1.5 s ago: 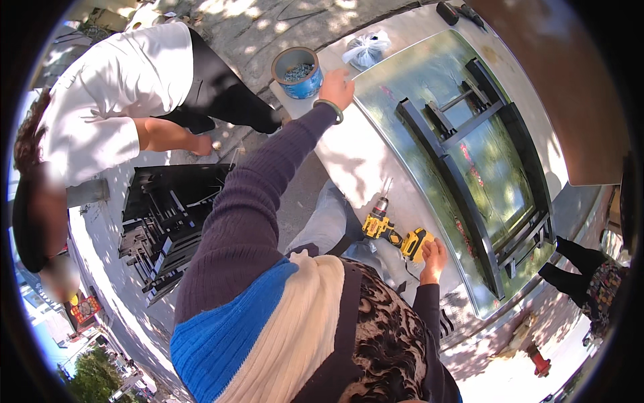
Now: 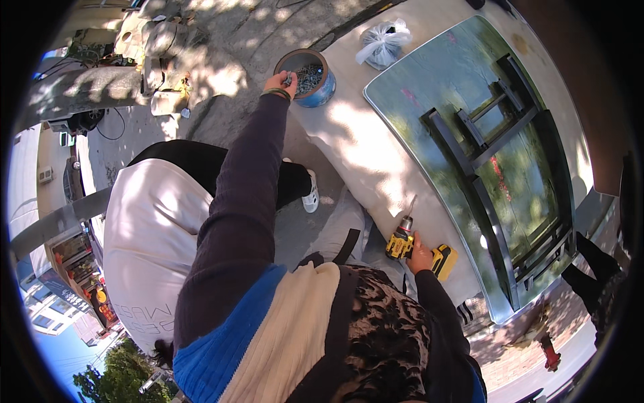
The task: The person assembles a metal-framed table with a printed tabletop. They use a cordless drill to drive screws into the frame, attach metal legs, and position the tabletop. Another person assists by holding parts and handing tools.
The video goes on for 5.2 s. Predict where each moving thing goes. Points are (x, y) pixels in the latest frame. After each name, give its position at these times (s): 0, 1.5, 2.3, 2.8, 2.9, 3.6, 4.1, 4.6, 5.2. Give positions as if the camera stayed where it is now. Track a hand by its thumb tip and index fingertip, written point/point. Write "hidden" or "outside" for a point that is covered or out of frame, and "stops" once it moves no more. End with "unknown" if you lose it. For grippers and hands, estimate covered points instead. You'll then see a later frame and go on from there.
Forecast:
yellow and black cordless drill: (413, 249) (487, 251) (489, 227) (483, 181) (482, 179) (479, 160) (477, 157) (509, 209) (507, 231)
handful of silver screws: (287, 81) hidden hidden hidden hidden hidden hidden (443, 147) (456, 161)
left hand: (282, 72)/(285, 69) (470, 163)/(472, 169) (459, 147)/(461, 154) (443, 136)/(436, 154) (443, 136)/(437, 155) (445, 138)/(437, 156) (446, 140)/(437, 156) (445, 123)/(460, 143) (464, 144)/(474, 159)
right hand: (410, 258)/(418, 232) (475, 254)/(494, 244) (477, 230)/(487, 220) (474, 187)/(482, 178) (473, 185)/(482, 176) (473, 173)/(483, 157) (476, 171)/(483, 156) (495, 217)/(505, 204) (490, 241)/(502, 225)

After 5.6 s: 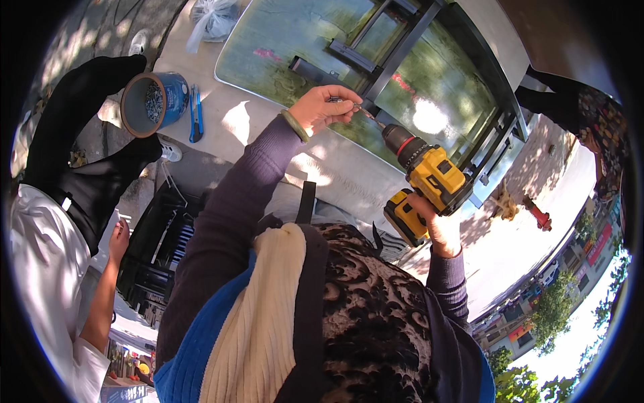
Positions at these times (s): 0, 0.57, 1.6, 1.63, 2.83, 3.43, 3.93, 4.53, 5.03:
yellow and black cordless drill: (430, 177) (419, 142) (388, 93) (388, 93) (462, 257) (468, 281) (490, 254) (504, 236) (493, 202)
handful of silver screws: (337, 102) hidden hidden hidden (412, 197) (457, 237) (465, 228) (476, 207) hidden
left hand: (351, 103)/(358, 100) (351, 99)/(345, 108) (319, 77)/(317, 96) (319, 78)/(318, 97) (422, 186)/(431, 185) (459, 239)/(460, 234) (471, 222)/(472, 217) (477, 204)/(480, 199) (467, 205)/(467, 210)
right hand: (411, 200)/(421, 174) (401, 160)/(408, 137) (385, 112)/(390, 95) (386, 112)/(391, 96) (447, 266)/(456, 251) (455, 289)/(464, 278) (483, 262)/(487, 251) (498, 246)/(501, 234) (490, 213)/(493, 201)

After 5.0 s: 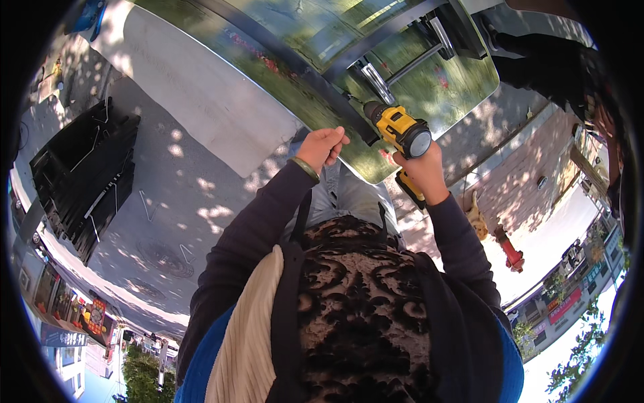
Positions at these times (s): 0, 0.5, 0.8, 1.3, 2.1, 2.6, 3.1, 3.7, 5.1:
yellow and black cordless drill: (401, 134) (395, 127) (389, 123) (382, 115) (454, 171) (466, 190) (466, 193) (436, 156) (395, 116)
handful of silver screws: hidden hidden hidden hidden (341, 131) (375, 145) hidden hidden (313, 129)
left hand: (342, 129)/(346, 142) (342, 117)/(346, 133) (347, 116)/(350, 132) (352, 118)/(352, 132) (331, 109)/(357, 110) (375, 129)/(389, 123) (381, 131)/(390, 128) (355, 117)/(361, 130) (307, 115)/(325, 111)
right hand: (393, 154)/(404, 134) (389, 148)/(399, 122) (387, 144)/(398, 123) (387, 132)/(395, 111) (439, 190)/(444, 165) (451, 208)/(457, 189) (453, 210)/(457, 192) (427, 176)/(430, 160) (400, 138)/(404, 119)

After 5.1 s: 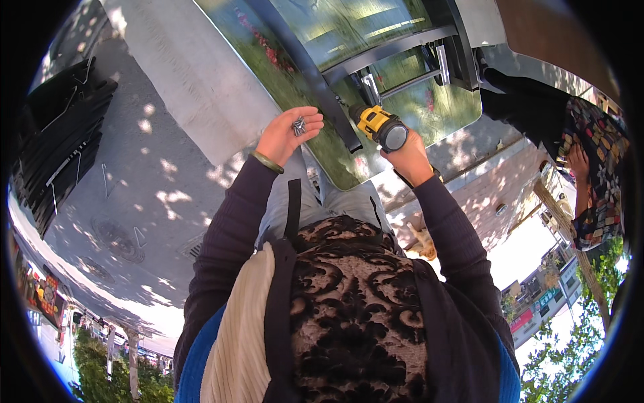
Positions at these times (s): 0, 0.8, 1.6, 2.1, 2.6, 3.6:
yellow and black cordless drill: (380, 128) (457, 215) (480, 110) (506, 126) (511, 154) (504, 158)
handful of silver screws: (299, 126) (391, 151) (424, 136) (433, 99) (448, 90) (457, 99)
left hand: (296, 111)/(314, 110) (393, 125)/(408, 132) (425, 115)/(434, 125) (431, 80)/(443, 88) (443, 74)/(453, 78) (452, 74)/(466, 80)
right hand: (381, 150)/(389, 132) (439, 230)/(451, 210) (471, 123)/(478, 111) (494, 140)/(498, 122) (497, 164)/(501, 147) (491, 169)/(495, 156)

